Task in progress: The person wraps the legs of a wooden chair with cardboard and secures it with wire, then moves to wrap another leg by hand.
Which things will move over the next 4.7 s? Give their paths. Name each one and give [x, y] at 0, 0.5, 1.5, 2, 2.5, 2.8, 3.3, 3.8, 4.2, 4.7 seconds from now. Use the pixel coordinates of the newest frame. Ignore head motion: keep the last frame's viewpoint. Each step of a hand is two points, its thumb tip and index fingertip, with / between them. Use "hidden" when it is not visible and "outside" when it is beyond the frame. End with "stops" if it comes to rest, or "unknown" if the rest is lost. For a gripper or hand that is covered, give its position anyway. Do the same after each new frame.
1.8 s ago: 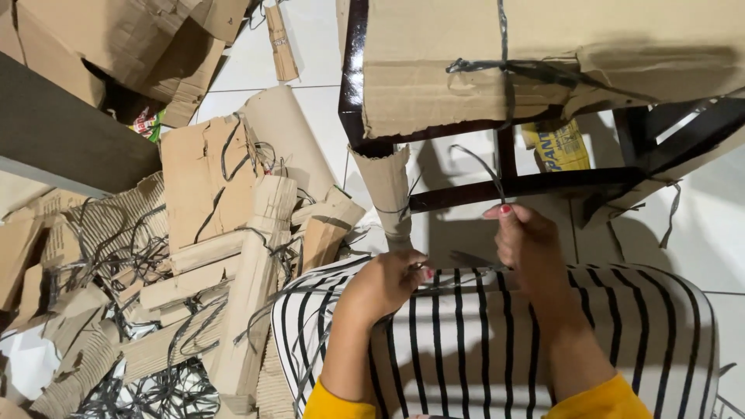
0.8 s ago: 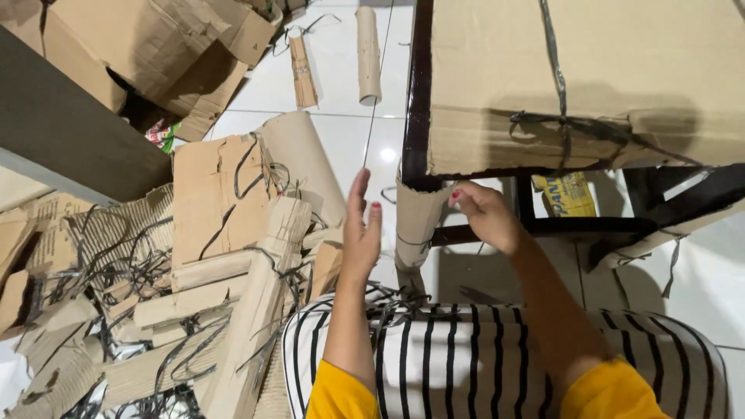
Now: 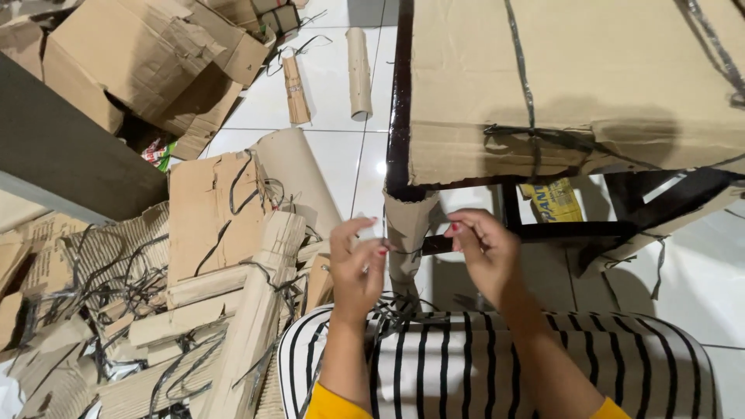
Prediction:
black plastic tie string: [413, 249] [426, 257] [412, 244] [421, 237] [409, 238] [411, 233] [404, 229] [409, 230] [409, 215] [407, 215]
left hand: [381, 244]/[390, 247] [426, 252]/[446, 236] [403, 229]/[407, 228] [418, 251]/[426, 257] [396, 238]/[405, 247] [398, 236]/[404, 246] [377, 222]/[377, 232] [386, 212]/[383, 220] [367, 199]/[365, 209] [391, 215]/[393, 217]
right hand: [461, 231]/[450, 221] [435, 281]/[425, 271] [429, 251]/[418, 256] [425, 231]/[418, 213] [426, 236]/[415, 229] [428, 238]/[430, 231] [449, 243]/[439, 223] [456, 238]/[446, 263] [439, 218]/[440, 232] [428, 211]/[428, 229]

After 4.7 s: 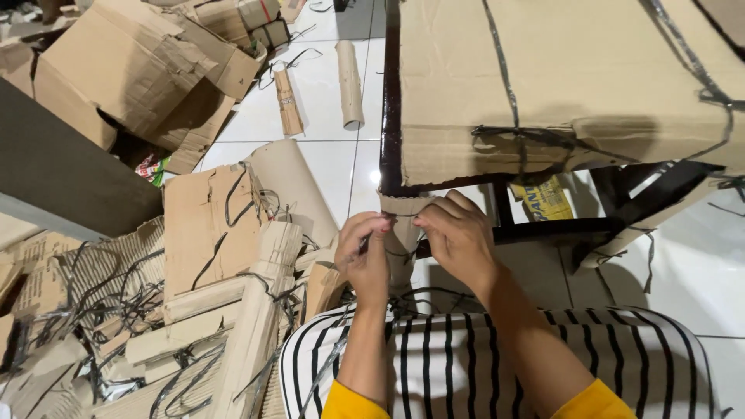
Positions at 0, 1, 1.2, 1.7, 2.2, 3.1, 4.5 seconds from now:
left hand: [386, 217]/[389, 219] [410, 219]/[408, 231] [402, 224]/[407, 234] [403, 217]/[402, 229] [403, 233]/[377, 220] [400, 233]/[373, 212] [418, 308]/[417, 298]
right hand: [422, 212]/[423, 230] [406, 240]/[411, 255] [399, 227]/[396, 236] [417, 228]/[406, 228] [423, 219]/[402, 218] [408, 224]/[400, 223] [420, 311]/[408, 306]

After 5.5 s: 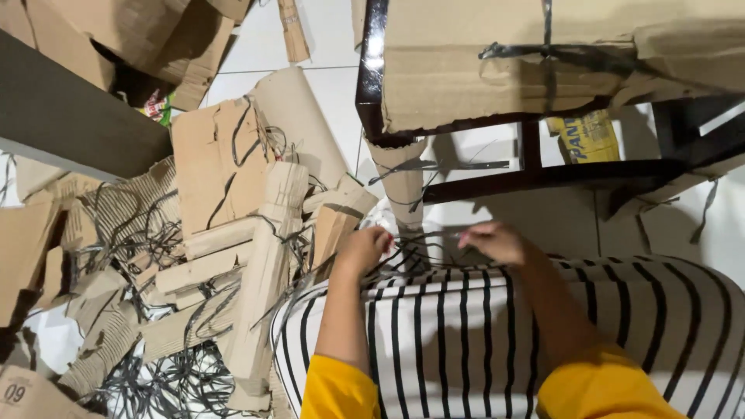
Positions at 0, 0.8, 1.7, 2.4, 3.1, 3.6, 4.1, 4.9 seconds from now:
black plastic tie string: [425, 235] [434, 199] [429, 233] [431, 242] [418, 231] stops
left hand: [390, 236]/[392, 245] [380, 212]/[379, 188] [416, 254]/[414, 250] [429, 243]/[428, 246] [419, 228]/[412, 229] [405, 232]/[397, 226] [412, 247]/[415, 246] [391, 237]/[395, 236]
right hand: [468, 236]/[464, 240] [467, 205]/[466, 201] [445, 231]/[440, 230] [436, 252]/[433, 248] [420, 236]/[420, 238] [422, 242]/[418, 242] [425, 238]/[420, 233] [429, 216]/[430, 218]

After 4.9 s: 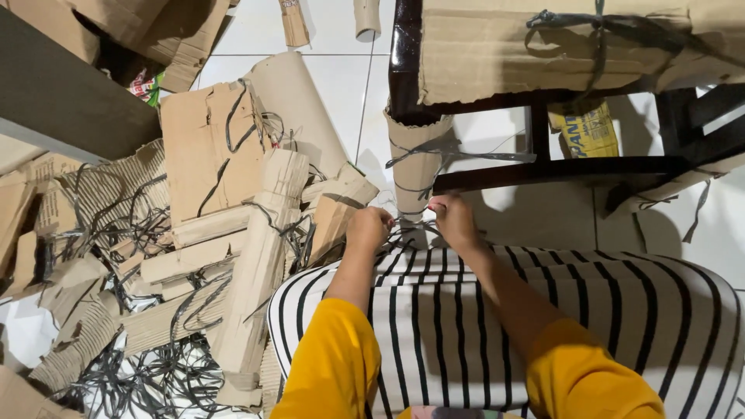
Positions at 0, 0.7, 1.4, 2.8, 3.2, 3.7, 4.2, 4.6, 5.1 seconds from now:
left hand: [388, 225]/[391, 224] [421, 218]/[416, 215] [403, 219]/[406, 221] [411, 225]/[408, 222] [415, 227]/[411, 223] [407, 227]/[403, 223] [406, 224]/[405, 223] [413, 225]/[408, 223] [397, 217]/[398, 217]
right hand: [427, 205]/[427, 207] [433, 223]/[432, 220] [442, 213]/[434, 212] [425, 221]/[423, 215] [421, 221]/[412, 219] [410, 222]/[413, 219] [413, 222]/[416, 218] [417, 217]/[415, 222] [417, 227]/[421, 221]

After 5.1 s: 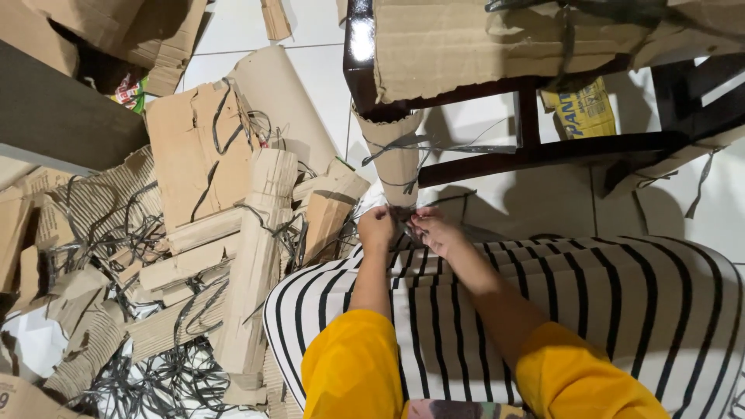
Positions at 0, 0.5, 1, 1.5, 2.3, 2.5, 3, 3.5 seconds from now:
small folded brown cardboard piece: [325, 221] [325, 221] [325, 221] [325, 221] [325, 221] [325, 221] [333, 235] [361, 225]
left hand: [389, 211]/[391, 210] [380, 208]/[383, 208] [380, 201]/[381, 203] [420, 227]/[424, 230] [423, 289]/[418, 291] [427, 289]/[422, 291] [424, 291]/[420, 292] [429, 289]/[422, 297]
right hand: [411, 219]/[415, 212] [420, 213]/[433, 210] [428, 211]/[435, 214] [429, 224]/[424, 235] [380, 241]/[374, 226] [366, 224]/[356, 202] [351, 223]/[350, 221] [399, 220]/[396, 215]

